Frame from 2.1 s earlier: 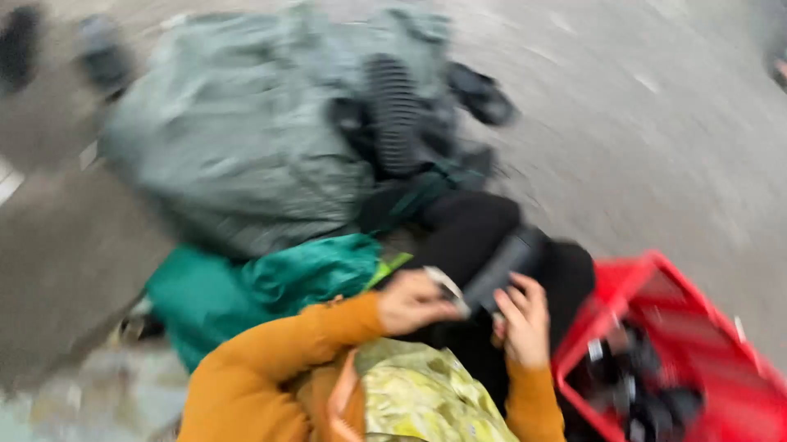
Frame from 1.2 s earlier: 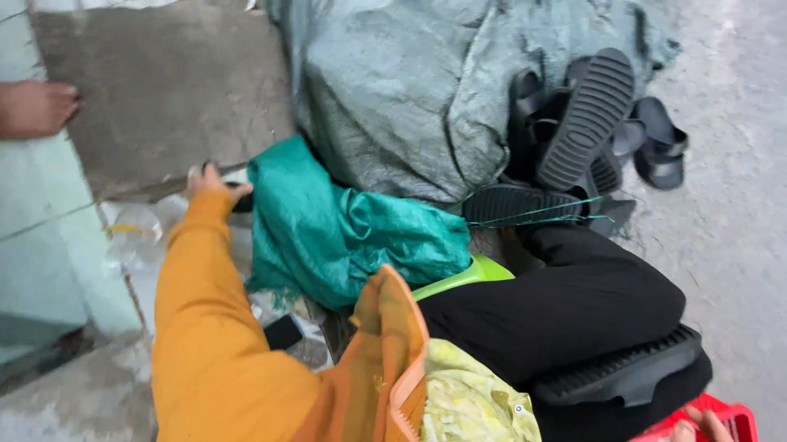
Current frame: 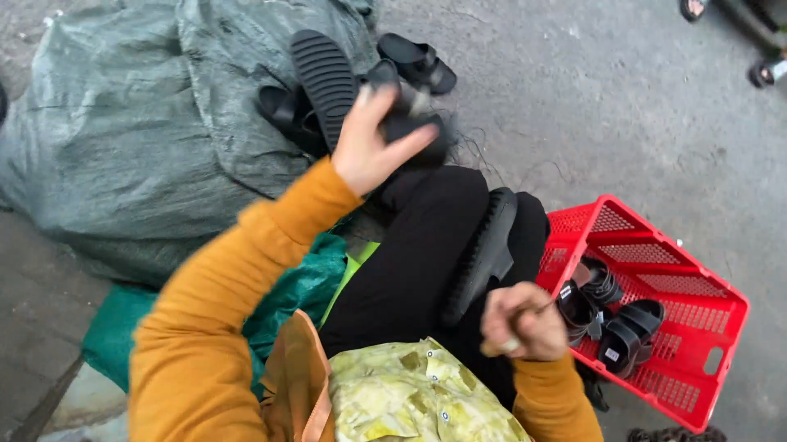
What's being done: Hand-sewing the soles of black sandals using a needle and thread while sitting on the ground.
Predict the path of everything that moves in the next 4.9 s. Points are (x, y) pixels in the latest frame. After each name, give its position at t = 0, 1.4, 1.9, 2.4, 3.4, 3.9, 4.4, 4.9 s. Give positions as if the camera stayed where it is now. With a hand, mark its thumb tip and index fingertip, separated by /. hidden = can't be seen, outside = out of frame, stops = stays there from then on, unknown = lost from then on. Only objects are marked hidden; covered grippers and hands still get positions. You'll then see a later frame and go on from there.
wooden-handled sewing awl: (504, 341) hidden hidden hidden hidden (762, 394) (655, 379) (575, 335)
spool of black thread: (416, 135) (352, 225) stops
length of black thread: hidden hidden hidden hidden hidden (539, 300) (476, 306) (464, 318)
left hand: (426, 140)/(405, 100) (210, 93)/(199, 98) (233, 38)/(218, 7) (486, 433)/(523, 397) (412, 307)/(451, 265) unknown

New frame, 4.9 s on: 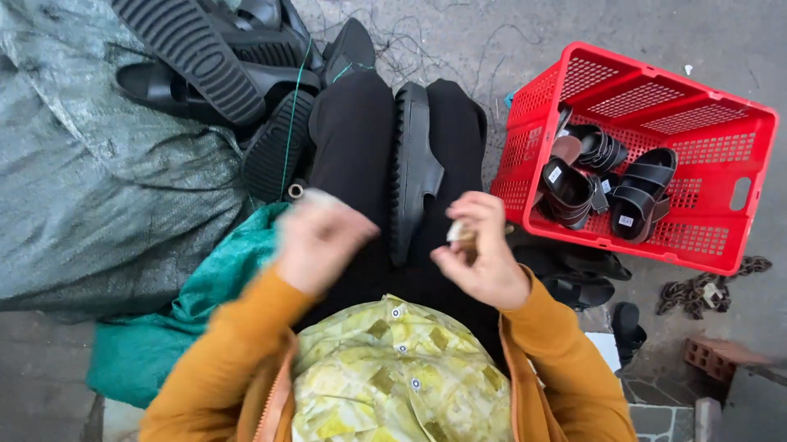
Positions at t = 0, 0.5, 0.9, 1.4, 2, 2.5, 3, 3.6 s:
wooden-handled sewing awl: (467, 246) (443, 254) (429, 255) (410, 264) (364, 252) (364, 252) (364, 252) hidden
length of black thread: (403, 249) (322, 238) (354, 217) (303, 222) (258, 227) hidden hidden hidden
left hand: (367, 228)/(359, 221) (394, 258)/(385, 227) (410, 261)/(399, 221) (329, 235)/(310, 210) (297, 294)/(267, 252) (310, 207)/(311, 194) (343, 213)/(344, 211) (328, 431)/(357, 329)
right hand: (435, 248)/(439, 225) (441, 263)/(416, 242) (443, 263)/(412, 243) (446, 261)/(446, 245) (443, 213)/(435, 193) (445, 207)/(435, 190) (468, 211)/(455, 197) (387, 330)/(406, 312)

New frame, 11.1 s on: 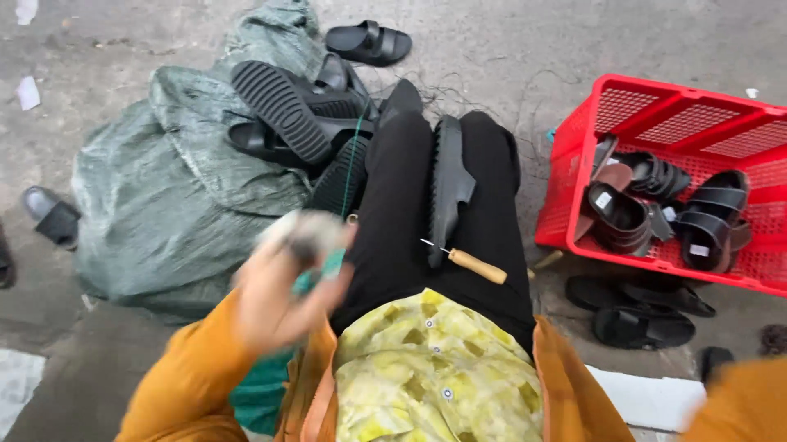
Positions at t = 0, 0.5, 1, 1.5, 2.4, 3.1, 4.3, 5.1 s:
black slide sandal: (449, 188) (449, 188) (449, 188) (449, 188) (449, 188) (456, 177) (453, 186) (459, 213)
wooden-handled sewing awl: (473, 264) (473, 264) (479, 244) (466, 243) (480, 247) hidden (464, 251) (464, 277)
length of black thread: hidden (416, 237) (446, 250) (440, 257) (428, 264) hidden (433, 259) (446, 281)
left hand: (352, 250)/(347, 216) (401, 211)/(395, 183) (449, 278)/(447, 256) (443, 286)/(440, 275) (431, 277)/(418, 258) (435, 260)/(444, 235) (458, 277)/(449, 237) (446, 292)/(443, 268)
right hand: (722, 436)/(731, 330) (451, 253)/(444, 249) (468, 261)/(462, 229) (463, 260)/(454, 235) (467, 261)/(462, 241) (751, 215)/(765, 193) (471, 270)/(451, 252) (467, 290)/(460, 269)

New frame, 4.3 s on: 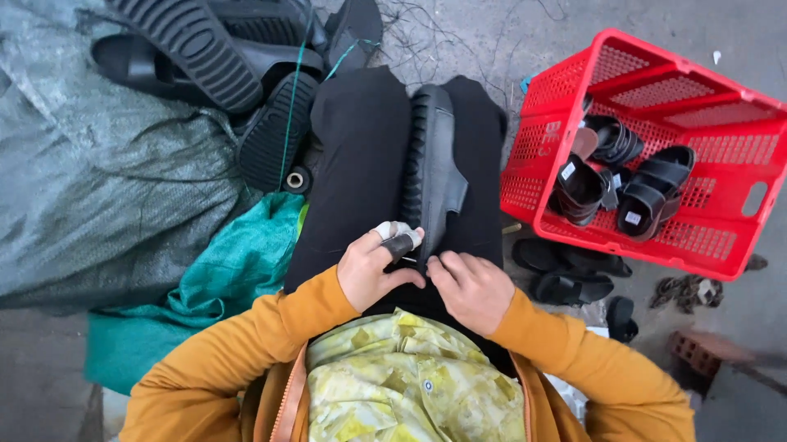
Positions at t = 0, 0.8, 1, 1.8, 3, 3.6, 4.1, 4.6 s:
black slide sandal: (433, 176) (436, 205) (429, 192) (456, 220) (456, 220) (437, 210) (428, 207) (439, 198)
wooden-handled sewing awl: (443, 266) (444, 293) hidden hidden (472, 309) (467, 296) (466, 290) (450, 292)
length of black thread: (401, 260) (413, 281) (468, 265) (442, 321) (417, 306) (388, 266) (404, 284) (427, 296)
left hand: (430, 281)/(421, 236) (412, 289)/(410, 261) (432, 290)/(414, 283) (451, 335)/(444, 323) (404, 312)/(396, 317) (376, 218)/(365, 193) (424, 303)/(413, 253) (417, 313)/(411, 305)
right hand: (446, 276)/(424, 255) (438, 297)/(433, 278) (490, 305)/(465, 296) (452, 338)/(450, 326) (460, 318)/(458, 287) (462, 303)/(430, 285) (462, 296)/(426, 278) (438, 297)/(438, 279)

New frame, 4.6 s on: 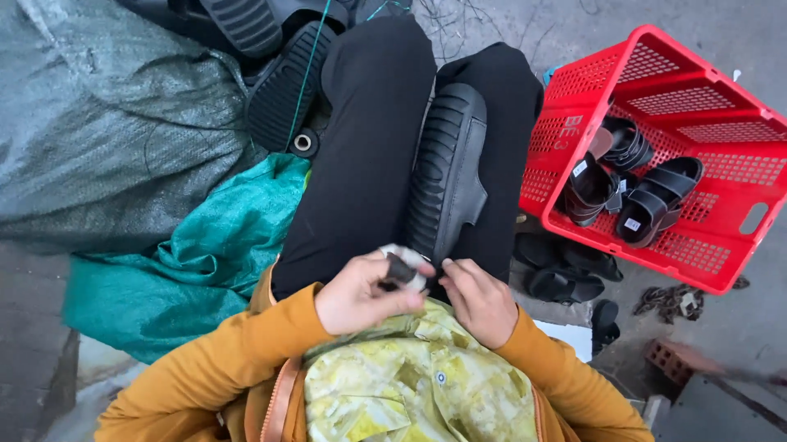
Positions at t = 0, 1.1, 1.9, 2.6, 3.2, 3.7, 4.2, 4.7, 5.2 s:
black slide sandal: (449, 178) (434, 190) (443, 187) (441, 196) (446, 192) stops
wooden-handled sewing awl: (453, 275) hidden (476, 271) (448, 275) (466, 305) (468, 287) (479, 272) (450, 267) (449, 264)
length of black thread: (430, 277) hidden (411, 254) (416, 265) (339, 253) (426, 283) (396, 213) (337, 209) (418, 256)
left hand: (421, 293)/(414, 285) (414, 289)/(407, 258) (423, 262)/(420, 216) (410, 277)/(410, 259) (417, 303)/(429, 297) (424, 281)/(412, 286) (397, 167)/(391, 154) (435, 281)/(425, 231) (438, 290)/(431, 217)
right hand: (439, 280)/(441, 261) (640, 263)/(630, 237) (470, 274)/(437, 254) (444, 285)/(439, 266) (490, 311)/(478, 291) (459, 297)/(456, 255) (466, 281)/(443, 258) (447, 272)/(434, 256) (449, 274)/(442, 260)

